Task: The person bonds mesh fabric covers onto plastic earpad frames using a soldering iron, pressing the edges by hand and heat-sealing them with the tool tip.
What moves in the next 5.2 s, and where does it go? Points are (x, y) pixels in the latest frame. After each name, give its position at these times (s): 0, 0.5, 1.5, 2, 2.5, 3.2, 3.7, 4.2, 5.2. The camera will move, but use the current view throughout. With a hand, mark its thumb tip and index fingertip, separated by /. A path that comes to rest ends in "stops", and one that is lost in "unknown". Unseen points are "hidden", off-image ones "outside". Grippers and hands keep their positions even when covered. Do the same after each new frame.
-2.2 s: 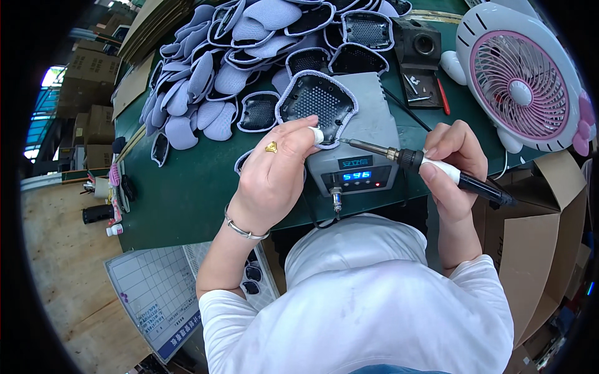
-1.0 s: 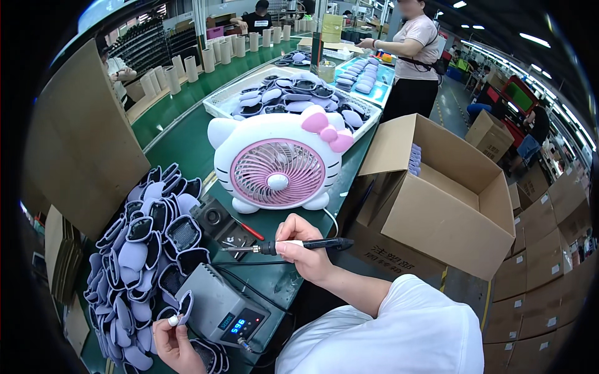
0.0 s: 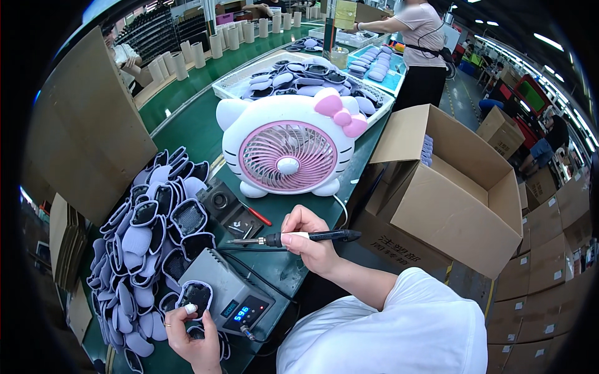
soldering iron: (292, 238) (288, 240) (288, 261) (264, 284) (268, 258) (266, 263) (277, 247) (280, 251) (251, 264)
lavender mesh earpad: (194, 299) (198, 294) (197, 290) (195, 290) (196, 291) (196, 287) (182, 281) (187, 292) (196, 293)
left hand: (206, 313)/(208, 304) (208, 318)/(209, 309) (209, 315)/(201, 307) (207, 313)/(206, 310) (210, 311)/(205, 300) (213, 307)/(207, 293) (172, 290)/(166, 277) (193, 302)/(178, 292) (213, 316)/(204, 305)
right hand: (284, 237)/(289, 233) (281, 239)/(286, 234) (292, 265)/(290, 250) (264, 291)/(261, 277) (270, 263)/(270, 250) (261, 272)/(260, 259) (283, 246)/(285, 233) (285, 252)/(284, 237) (251, 274)/(250, 262)

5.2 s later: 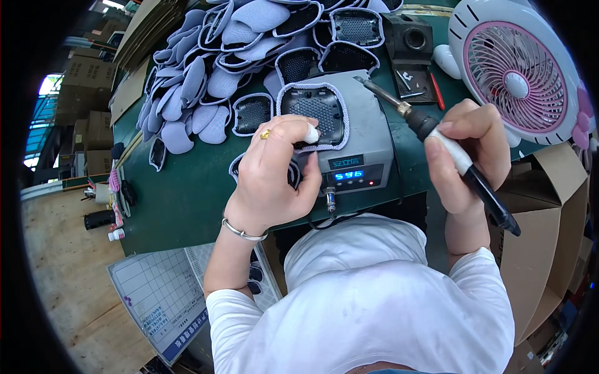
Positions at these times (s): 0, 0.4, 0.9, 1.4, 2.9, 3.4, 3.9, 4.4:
soldering iron: (438, 140) (457, 137) (438, 144) (432, 146) (462, 41) (459, 43) (464, 47) (456, 47)
lavender mesh earpad: (314, 114) (304, 102) (307, 107) (313, 102) (195, 266) hidden hidden hidden
small stack of mesh earpads: (241, 169) (241, 169) hidden hidden (191, 264) hidden hidden hidden
black plastic case: (128, 194) (128, 194) (128, 194) (128, 194) (128, 194) (128, 194) (127, 188) (148, 141)
left hand: (309, 155)/(316, 136) (309, 135)/(315, 111) (284, 144)/(302, 132) (291, 136)/(305, 144) (198, 276)/(180, 266) (158, 219)/(145, 218) (136, 186)/(123, 199) (170, 158)/(131, 155)
right hand: (425, 150)/(441, 138) (463, 146)/(474, 133) (444, 150)/(453, 133) (414, 152)/(430, 143) (482, 37)/(484, 45) (480, 49)/(479, 54) (484, 55)/(483, 57) (476, 55)/(478, 57)

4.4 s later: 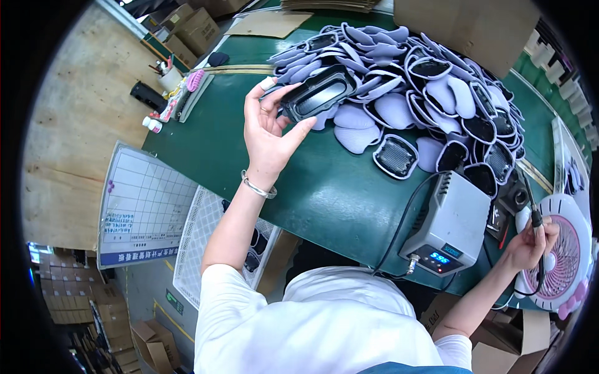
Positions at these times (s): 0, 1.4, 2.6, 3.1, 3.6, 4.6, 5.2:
soldering iron: (537, 220) (542, 229) (542, 244) (523, 216) (525, 211) stops
black plastic case: (318, 93) (457, 149) (467, 140) (502, 159) (534, 195) (542, 256) (534, 258)
left hand: (309, 123)/(275, 82) (426, 167)/(424, 106) (434, 148)/(426, 102) (474, 146)/(468, 114) (512, 192)/(510, 147) (506, 256)/(540, 207) (495, 258)/(528, 203)
right hand: (542, 231)/(542, 232) (545, 234)/(548, 234) (537, 232)/(537, 238) (515, 205)/(520, 207) (502, 235)/(507, 218) (502, 295)/(545, 287) (487, 322)/(502, 315)

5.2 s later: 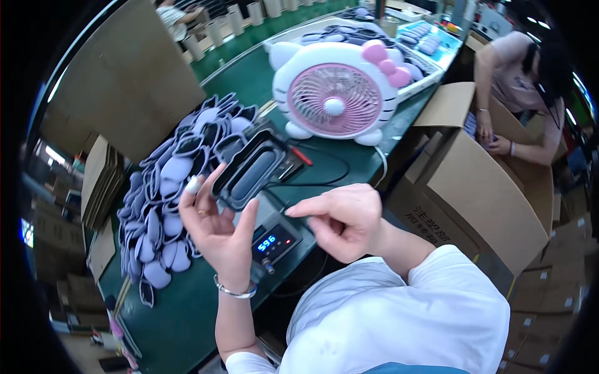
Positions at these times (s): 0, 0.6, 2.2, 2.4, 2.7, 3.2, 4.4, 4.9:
black plastic case: (250, 169) (230, 204) (217, 231) (204, 238) (149, 286) (131, 325) hidden hidden
left hand: (252, 207)/(197, 182) (241, 237)/(191, 217) (230, 260)/(181, 247) (224, 259)/(175, 248) (169, 298)/(138, 306) (135, 326)/(131, 338) (185, 204)/(174, 191) (225, 172)/(226, 161)
right hand: (314, 221)/(291, 214) (324, 219)/(307, 212) (540, 101)/(537, 90) (552, 152)/(551, 133) (360, 190)/(348, 189) (328, 188)/(321, 188) (291, 190)/(287, 170) (269, 158)/(267, 135)

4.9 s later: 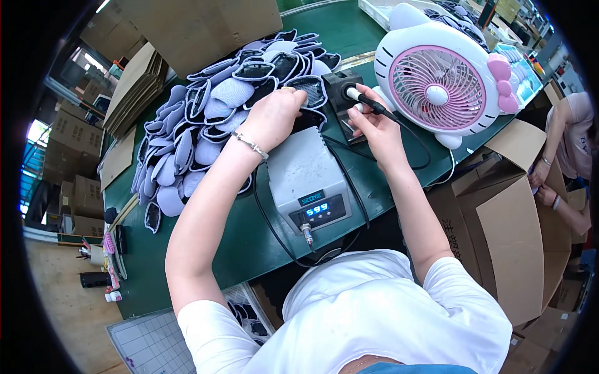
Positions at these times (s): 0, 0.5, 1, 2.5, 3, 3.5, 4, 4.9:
soldering iron: (361, 97) (361, 100) (400, 110) (372, 180) (368, 180) (376, 170) (389, 170) (392, 158)
lavender mesh earpad: (307, 120) (280, 166) (286, 166) (283, 157) (282, 157) (281, 159) (283, 161) (274, 155)
left hand: (294, 109)/(300, 99) (267, 149)/(266, 128) (279, 185)/(287, 162) (276, 186)/(284, 176) (277, 187)/(285, 182) (278, 188)/(287, 180) (283, 192)/(291, 186) (266, 178)/(263, 161)
right hand: (352, 115)/(358, 89) (354, 106)/(354, 92) (413, 114)/(408, 105) (384, 187)/(385, 171) (372, 192)/(375, 181) (386, 181)/(386, 168) (402, 170)/(403, 161) (405, 168)/(409, 155)

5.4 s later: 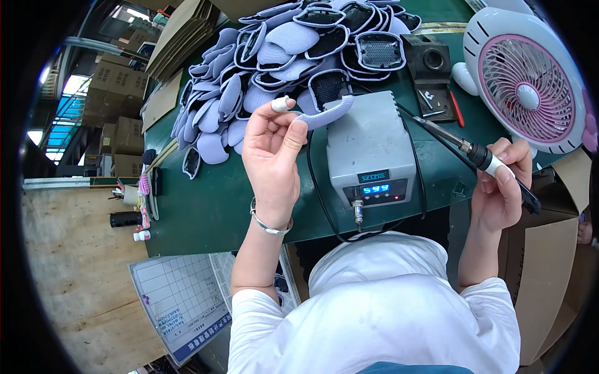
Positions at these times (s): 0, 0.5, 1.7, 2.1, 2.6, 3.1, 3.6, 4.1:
soldering iron: (482, 159) (455, 172) (474, 149) (471, 152) (451, 171) (439, 158) (410, 151) (470, 115)
lavender mesh earpad: (324, 113) (341, 135) (308, 105) (325, 110) (331, 124) (333, 121) (334, 122) (345, 118)
left hand: (304, 125)/(288, 102) (347, 165)/(344, 140) (301, 114)/(306, 93) (304, 122)/(317, 108) (332, 156)/(341, 145) (337, 155)/(345, 147) (333, 156)/(344, 145) (348, 136)/(349, 113)
right hand: (502, 172)/(502, 160) (468, 184)/(477, 169) (494, 162)/(495, 149) (490, 163)/(492, 151) (463, 182)/(471, 165) (440, 180)/(453, 163) (410, 170)/(420, 162) (490, 134)/(491, 122)

